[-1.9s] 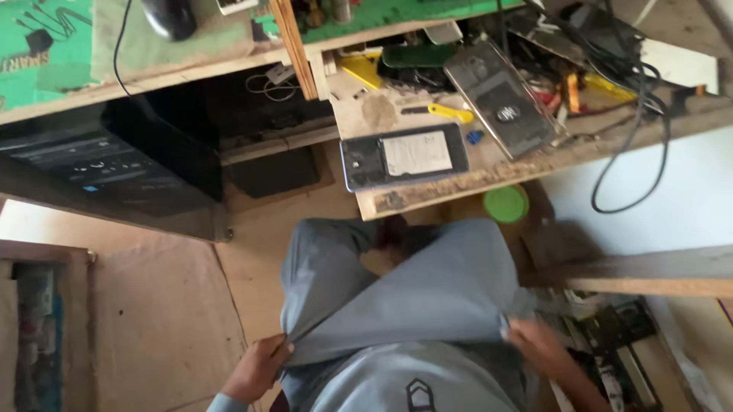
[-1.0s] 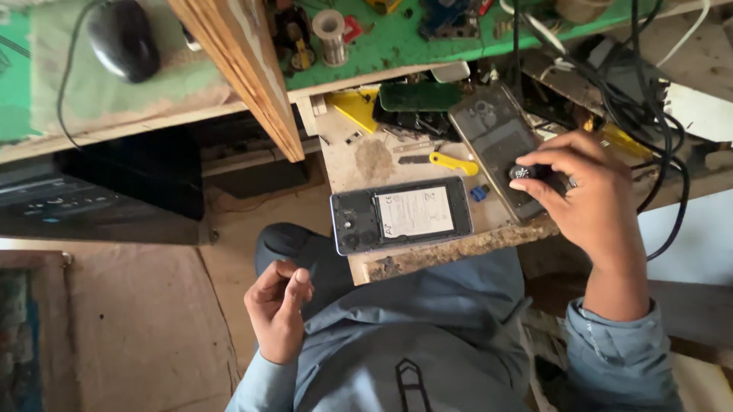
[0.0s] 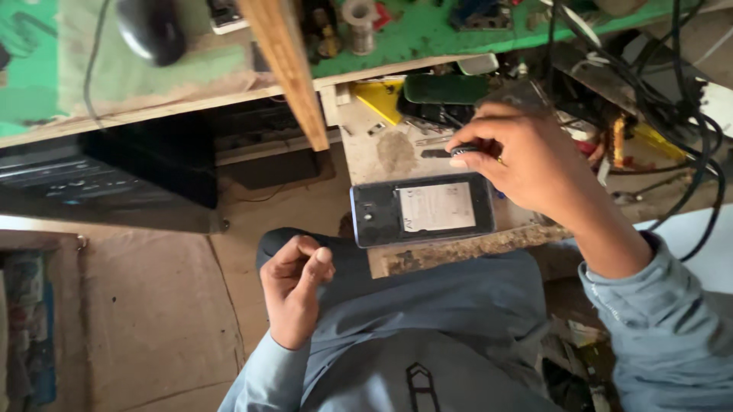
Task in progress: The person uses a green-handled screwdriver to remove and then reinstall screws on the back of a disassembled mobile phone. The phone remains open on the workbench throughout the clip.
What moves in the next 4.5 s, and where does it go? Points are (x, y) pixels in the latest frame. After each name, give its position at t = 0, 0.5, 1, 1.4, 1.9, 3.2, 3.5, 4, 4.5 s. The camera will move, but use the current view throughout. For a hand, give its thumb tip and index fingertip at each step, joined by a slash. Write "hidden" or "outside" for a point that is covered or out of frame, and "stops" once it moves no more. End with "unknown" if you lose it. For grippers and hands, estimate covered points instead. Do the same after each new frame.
small round black magnet: (464, 150) (433, 141) (427, 130) (425, 110) (429, 101) hidden hidden hidden (481, 100)
bunch of tiny silver screws: (459, 151) (429, 143) (424, 132) (422, 114) (425, 108) hidden hidden (410, 141) (410, 141)
left hand: (324, 251)/(326, 265) (329, 253)/(329, 267) (353, 224)/(346, 202) (366, 214)/(353, 177) (366, 211)/(353, 170) (377, 235)/(365, 182) (375, 237)/(361, 185) (374, 235)/(359, 180) (371, 232)/(354, 178)
right hand: (455, 160)/(456, 144) (423, 156)/(414, 137) (416, 149)/(408, 128) (430, 131)/(418, 117) (412, 111)/(397, 99) (418, 139)/(420, 132) (405, 143)/(420, 132) (412, 132)/(409, 121) (476, 117)/(469, 99)

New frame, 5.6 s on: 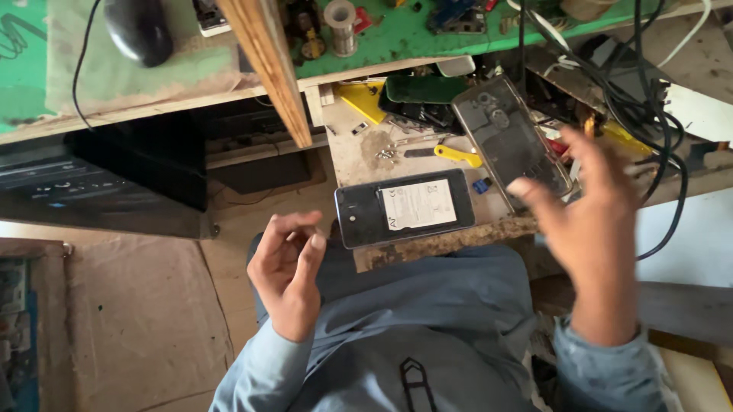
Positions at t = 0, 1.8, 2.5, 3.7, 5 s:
green-handled screwdriver: hidden (553, 143) (443, 149) (481, 171) (489, 228)
left hand: (319, 237)/(314, 218) outside (366, 160)/(363, 147) (372, 165)/(375, 169) (386, 199)/(398, 205)
right hand: (517, 179)/(566, 133) (534, 152)/(584, 116) (435, 149)/(456, 137) (480, 172)/(507, 161) (493, 228)/(534, 200)

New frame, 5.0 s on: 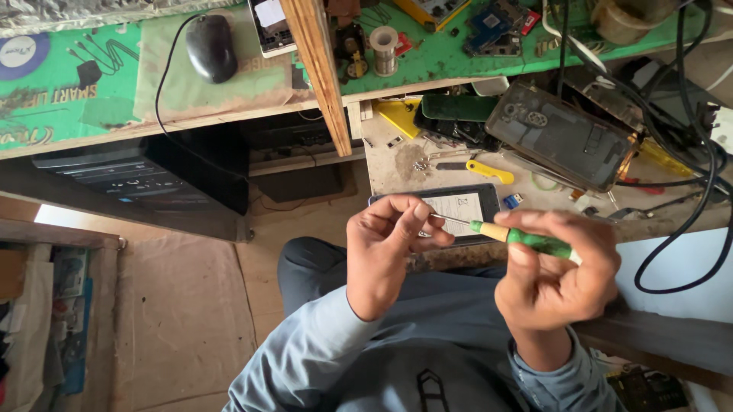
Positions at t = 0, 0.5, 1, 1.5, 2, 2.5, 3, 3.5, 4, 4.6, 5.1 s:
open phone with exposed battery: (441, 214) (441, 214) (441, 214) (426, 217) stops
green-handled screwdriver: (518, 238) (526, 214) (503, 181) (440, 191) (435, 196) (424, 196) (414, 194) (416, 197) (425, 197) stops
left hand: (417, 208)/(429, 214) (429, 232)/(440, 239) (368, 215)/(360, 194) (392, 229)/(397, 201) (398, 231)/(409, 216) (403, 228)/(409, 205) stops
right hand: (522, 239)/(563, 213) (514, 221)/(592, 200) (486, 191)/(556, 159) (430, 199)/(467, 162) (425, 204)/(458, 172) (416, 200)/(442, 173) (406, 202)/(426, 173) (408, 204)/(430, 177) (419, 200)/(440, 179) stops

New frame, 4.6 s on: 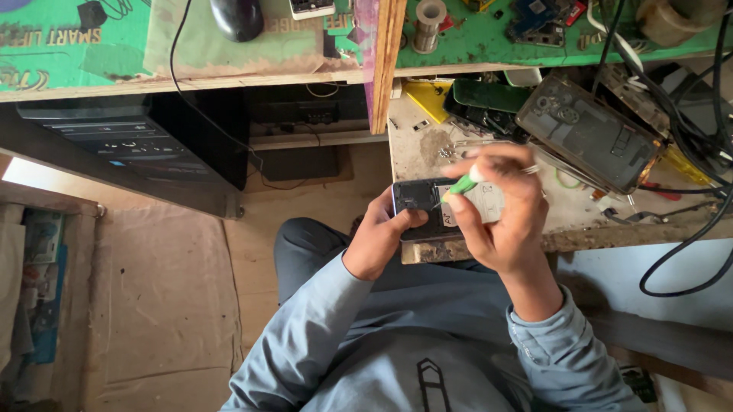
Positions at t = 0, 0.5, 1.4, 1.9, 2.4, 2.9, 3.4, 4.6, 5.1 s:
green-handled screwdriver: (460, 187) (462, 184) (450, 195) (450, 193) (559, 160) (562, 160) (562, 160) (569, 207) (568, 216)
left hand: (421, 217)/(427, 191) (421, 216)/(428, 191) (421, 216)/(427, 192) (420, 215)/(428, 190) (420, 194)/(419, 182) (444, 155)/(448, 153) (444, 147)/(441, 144) (449, 177)/(454, 179) (457, 186)/(460, 184)
right hand: (452, 191)/(486, 166) (450, 192)/(484, 166) (444, 200)/(470, 172) (449, 198)/(469, 178) (543, 163)/(618, 145) (542, 161)/(615, 143) (542, 162)/(615, 144) (548, 199)/(642, 206) (538, 204)/(648, 219)

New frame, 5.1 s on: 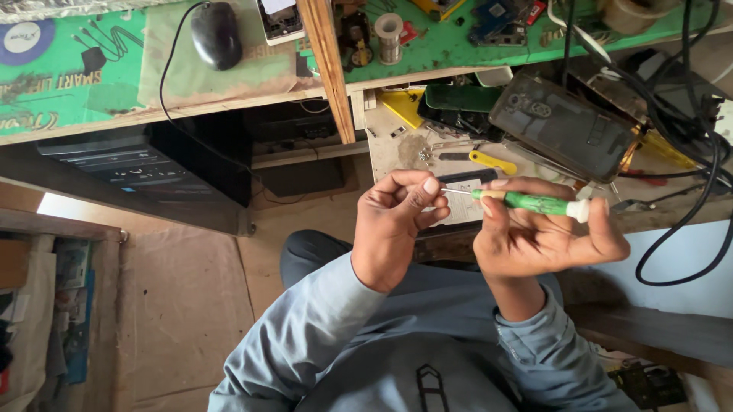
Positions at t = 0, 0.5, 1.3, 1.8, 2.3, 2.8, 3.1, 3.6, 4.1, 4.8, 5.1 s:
green-handled screwdriver: (523, 201) (512, 187) (457, 198) (438, 209) (433, 211) (433, 210) (432, 214) (431, 225) (436, 216) (433, 210) (431, 209)
left hand: (426, 183)/(430, 181) (423, 182)/(425, 178) (384, 329)/(380, 327) (371, 238)/(380, 237) (392, 237)/(391, 195) (400, 234)/(412, 207) (399, 236)/(410, 204) (399, 236)/(408, 202) (399, 237)/(405, 195) (399, 236)/(401, 190) (400, 233)/(399, 186)
right hand: (499, 193)/(595, 196) (483, 191)/(578, 172) (445, 210)/(490, 164) (432, 219)/(457, 182) (428, 218)/(452, 182) (422, 223)/(446, 183) (412, 227)/(445, 184) (423, 233)/(449, 206) (422, 227)/(452, 191) (429, 213)/(455, 183) (433, 214)/(452, 180)

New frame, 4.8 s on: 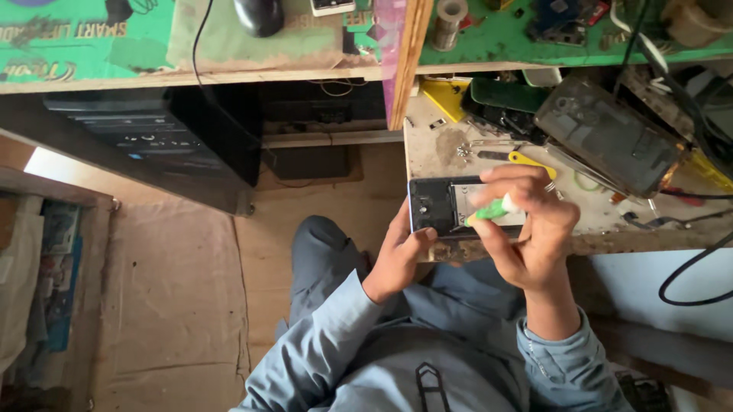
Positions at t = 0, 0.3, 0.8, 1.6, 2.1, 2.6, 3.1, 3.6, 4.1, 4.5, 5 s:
green-handled screwdriver: (487, 212) (484, 211) (493, 212) (483, 219) (479, 216) (481, 218) (484, 219) (484, 218) (492, 206) (568, 134) (523, 133)
right hand: (478, 215)/(520, 187) (481, 216)/(516, 182) (472, 217)/(517, 184) (477, 228)/(515, 200) (474, 227)/(506, 198) (471, 223)/(502, 194) (466, 226)/(508, 194) (473, 227)/(509, 193) (491, 210)/(541, 171) (549, 136)/(606, 118) (518, 137)/(559, 105)

